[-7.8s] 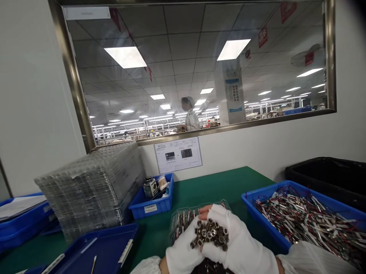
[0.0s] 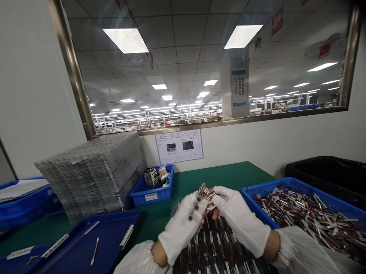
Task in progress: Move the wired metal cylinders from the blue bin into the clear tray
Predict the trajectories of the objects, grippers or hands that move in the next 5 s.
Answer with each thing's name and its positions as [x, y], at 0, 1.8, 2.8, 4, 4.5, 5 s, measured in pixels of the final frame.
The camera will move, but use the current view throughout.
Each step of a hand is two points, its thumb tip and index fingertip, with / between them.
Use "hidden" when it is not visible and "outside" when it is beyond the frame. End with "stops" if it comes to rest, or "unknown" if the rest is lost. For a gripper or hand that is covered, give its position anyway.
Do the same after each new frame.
bunch of wired metal cylinders: [201, 199] [187, 192] [222, 251] [161, 188] [139, 183] [135, 178]
left hand: [205, 204]/[204, 193] [200, 193]/[204, 198] [239, 258]/[234, 273] [183, 185]/[189, 189] [168, 178]/[176, 174] [163, 176]/[170, 169]
right hand: [209, 194]/[205, 195] outside [251, 239]/[247, 237] unknown

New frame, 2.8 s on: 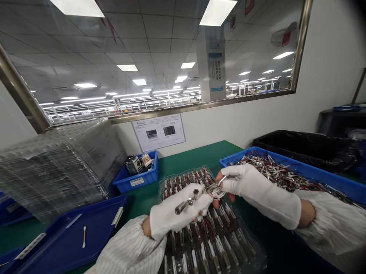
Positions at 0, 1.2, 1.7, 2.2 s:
bunch of wired metal cylinders: [200, 197] [144, 162] [120, 159] [115, 157]
left hand: [212, 197]/[209, 208] [164, 156]/[170, 160] [149, 151]/[157, 148] [144, 152]/[151, 146]

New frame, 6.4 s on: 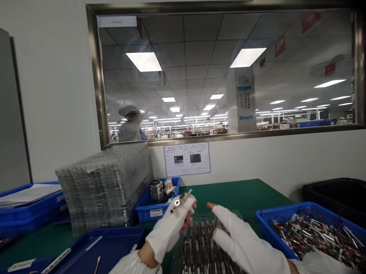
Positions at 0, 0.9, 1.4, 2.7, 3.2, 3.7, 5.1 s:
bunch of wired metal cylinders: [180, 202] [205, 211] [210, 218] [208, 212] hidden hidden hidden
left hand: [194, 199]/[197, 207] [212, 214]/[212, 225] [221, 218]/[218, 233] [244, 271]/[248, 265] unknown
right hand: [217, 233]/[212, 204] [213, 214]/[208, 202] [217, 222]/[212, 220] [207, 216]/[205, 220] [193, 221]/[191, 229] [207, 218]/[204, 223] [201, 232]/[200, 233]

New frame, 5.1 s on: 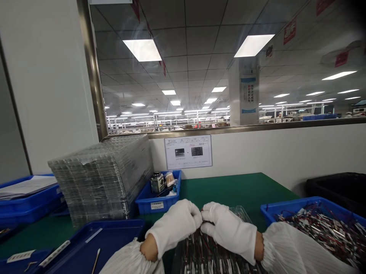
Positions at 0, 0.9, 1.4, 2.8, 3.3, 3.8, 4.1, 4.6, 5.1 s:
bunch of wired metal cylinders: hidden hidden hidden hidden hidden hidden hidden [345, 226] outside
left hand: [197, 219]/[198, 227] [189, 223]/[194, 222] [201, 220]/[201, 203] [214, 214]/[213, 197] [230, 243]/[234, 222] [240, 242]/[243, 213] [337, 261]/[303, 212] [324, 236]/[330, 228] outside
right hand: [203, 228]/[202, 229] [211, 220]/[201, 220] [212, 215]/[208, 206] [220, 186]/[219, 181] unknown

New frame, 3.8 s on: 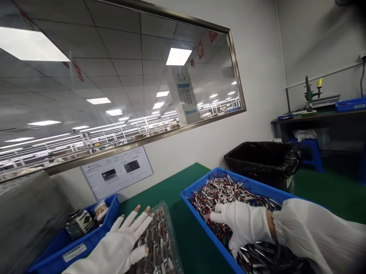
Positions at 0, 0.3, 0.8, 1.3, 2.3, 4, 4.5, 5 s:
bunch of wired metal cylinders: hidden hidden [215, 187] [214, 180] [216, 188] [217, 185] [213, 170] [204, 168]
left hand: [148, 241]/[154, 215] [195, 215]/[191, 192] [207, 199]/[211, 192] [215, 184]/[216, 176] [209, 194]/[215, 181] [230, 201]/[225, 174] [220, 165]/[220, 164] [205, 158]/[207, 162]
right hand: [234, 254]/[210, 217] [219, 214]/[215, 212] [226, 199]/[217, 180] [219, 189]/[214, 183] [230, 188]/[217, 183] [215, 189]/[212, 187] [221, 160]/[212, 162] [209, 175]/[208, 180]

